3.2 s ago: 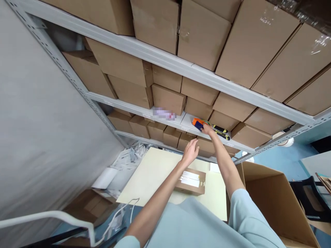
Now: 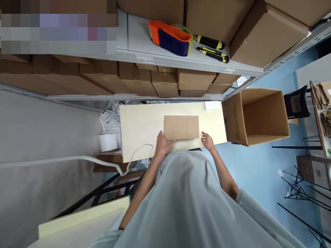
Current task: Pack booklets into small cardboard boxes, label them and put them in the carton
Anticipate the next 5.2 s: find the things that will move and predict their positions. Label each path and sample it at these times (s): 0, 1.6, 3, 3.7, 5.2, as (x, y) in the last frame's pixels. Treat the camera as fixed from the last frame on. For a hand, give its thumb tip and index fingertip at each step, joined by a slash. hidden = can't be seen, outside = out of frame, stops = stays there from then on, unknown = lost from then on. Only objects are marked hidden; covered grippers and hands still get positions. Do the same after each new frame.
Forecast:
white adhesive label: (212, 105) (214, 103) (206, 104) (212, 114) (163, 147)
left hand: (174, 139)/(165, 130) (208, 109)/(205, 106) (200, 105)/(200, 110) (206, 116)/(201, 119) (158, 166)/(161, 164)
right hand: (201, 137)/(200, 132) (219, 105)/(216, 106) (206, 108)/(203, 103) (207, 106)/(206, 103) (171, 148)/(179, 151)

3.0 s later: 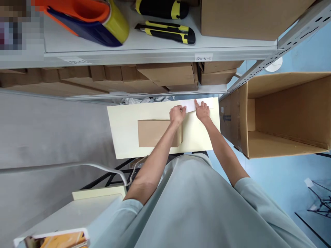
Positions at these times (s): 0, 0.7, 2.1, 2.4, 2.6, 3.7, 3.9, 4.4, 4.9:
white adhesive label: (189, 106) (178, 131) (88, 184) (71, 205) (51, 209) (80, 208) (74, 200) (87, 189) (111, 179)
left hand: (185, 107)/(184, 112) (172, 132)/(173, 131) (72, 212)/(88, 202) (68, 211)/(82, 205) (76, 209)/(86, 205) outside (28, 157)/(31, 154) (81, 194)/(104, 179) (102, 186)/(115, 176)
right hand: (198, 108)/(196, 100) (195, 107)/(197, 102) (92, 189)/(116, 184) (87, 193)/(102, 179) (71, 211)/(83, 206) (88, 206)/(99, 203) (87, 205)/(100, 201) (108, 197)/(112, 195) (130, 177)/(139, 171)

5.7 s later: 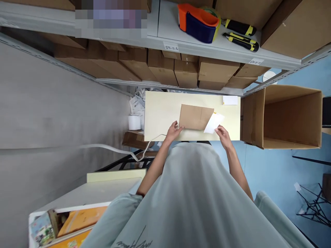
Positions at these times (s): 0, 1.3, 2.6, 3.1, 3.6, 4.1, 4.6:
small cardboard box: (196, 118) (199, 126) (200, 114) (199, 118) (201, 118) (201, 122) (200, 118)
white adhesive label: (214, 123) (225, 121) (230, 110) (223, 123) (227, 120) (229, 105) (220, 113)
left hand: (184, 126)/(179, 120) (185, 129)/(181, 122) (187, 124)/(182, 110) (184, 131)/(185, 122) (189, 127)/(181, 114) (189, 118)/(186, 113) (190, 113)/(186, 107)
right hand: (215, 129)/(215, 131) (228, 127)/(228, 128) (230, 118)/(228, 118) (226, 128)/(225, 129) (231, 126)/(230, 126) (227, 112)/(224, 114) unknown

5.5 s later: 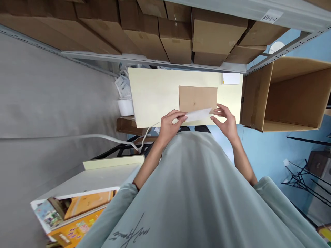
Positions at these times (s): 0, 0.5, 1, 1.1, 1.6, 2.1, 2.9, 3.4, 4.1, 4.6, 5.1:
small cardboard box: (198, 100) (198, 100) (198, 100) (198, 100) (198, 100) (198, 100) (198, 100) (198, 100) (198, 100) (198, 101) (186, 85)
white adhesive label: (199, 115) (198, 112) (198, 103) (198, 102) (198, 103) (198, 103) (197, 103) (197, 103) (197, 103) (197, 104) (184, 85)
left hand: (187, 116)/(188, 116) (186, 112)/(186, 109) (187, 102)/(185, 95) (187, 102)/(185, 96) (187, 103)/(186, 96) (189, 103)/(187, 96) (195, 113)/(193, 101) (194, 114)/(193, 101) (193, 117)/(191, 104) (184, 113)/(179, 101) (168, 90)/(167, 78)
right hand: (211, 116)/(213, 106) (209, 112)/(211, 115) (208, 102)/(209, 106) (208, 102)/(208, 106) (207, 102)/(207, 105) (208, 103)/(210, 103) (201, 107)/(202, 97) (200, 112)/(202, 101) (201, 115)/(204, 105) (211, 111)/(214, 105) (200, 100)/(198, 95)

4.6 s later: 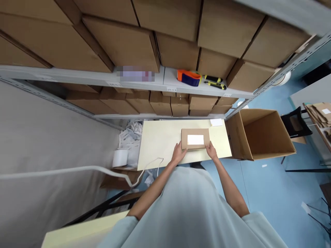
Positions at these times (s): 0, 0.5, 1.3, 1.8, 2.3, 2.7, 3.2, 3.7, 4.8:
small cardboard box: (195, 138) (187, 128) (183, 129) stops
orange and blue tape dispenser: (189, 78) (189, 78) (184, 77) (189, 109) (193, 133) (179, 145) (201, 140) (215, 134) (207, 147)
white adhesive label: (195, 140) (186, 128) (183, 129) stops
left hand: (186, 148)/(182, 140) (175, 132)/(174, 125) (187, 98)/(188, 92) (188, 123)/(187, 118) (184, 146)/(188, 143) (160, 155)/(149, 141) (186, 148)/(190, 142) (208, 139)/(210, 135) (198, 152)/(201, 152)
right hand: (207, 144)/(209, 140) (198, 136)/(195, 133) (189, 83)/(189, 78) (191, 116)/(191, 113) (188, 141)/(186, 137) (184, 153)/(184, 148) (204, 145)/(201, 146) (216, 140)/(215, 142) (212, 152)/(213, 150)

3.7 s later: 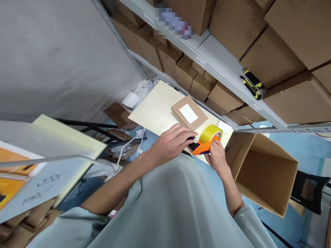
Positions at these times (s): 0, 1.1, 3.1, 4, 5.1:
small cardboard box: (189, 114) (189, 114) (189, 114) (198, 118) (199, 128)
orange and blue tape dispenser: (206, 141) (195, 147) (205, 143) (198, 148) (214, 146)
white adhesive label: (188, 114) (188, 114) (188, 114) (199, 117) (202, 127)
left hand: (192, 140)/(198, 137) (182, 144)/(184, 146) (185, 123)/(182, 122) (208, 130)/(203, 118) (197, 145)/(204, 136)
right hand: (204, 148)/(202, 148) (196, 155)/(199, 153) (202, 147)/(205, 146) (193, 152)/(195, 152) (212, 151)/(214, 149)

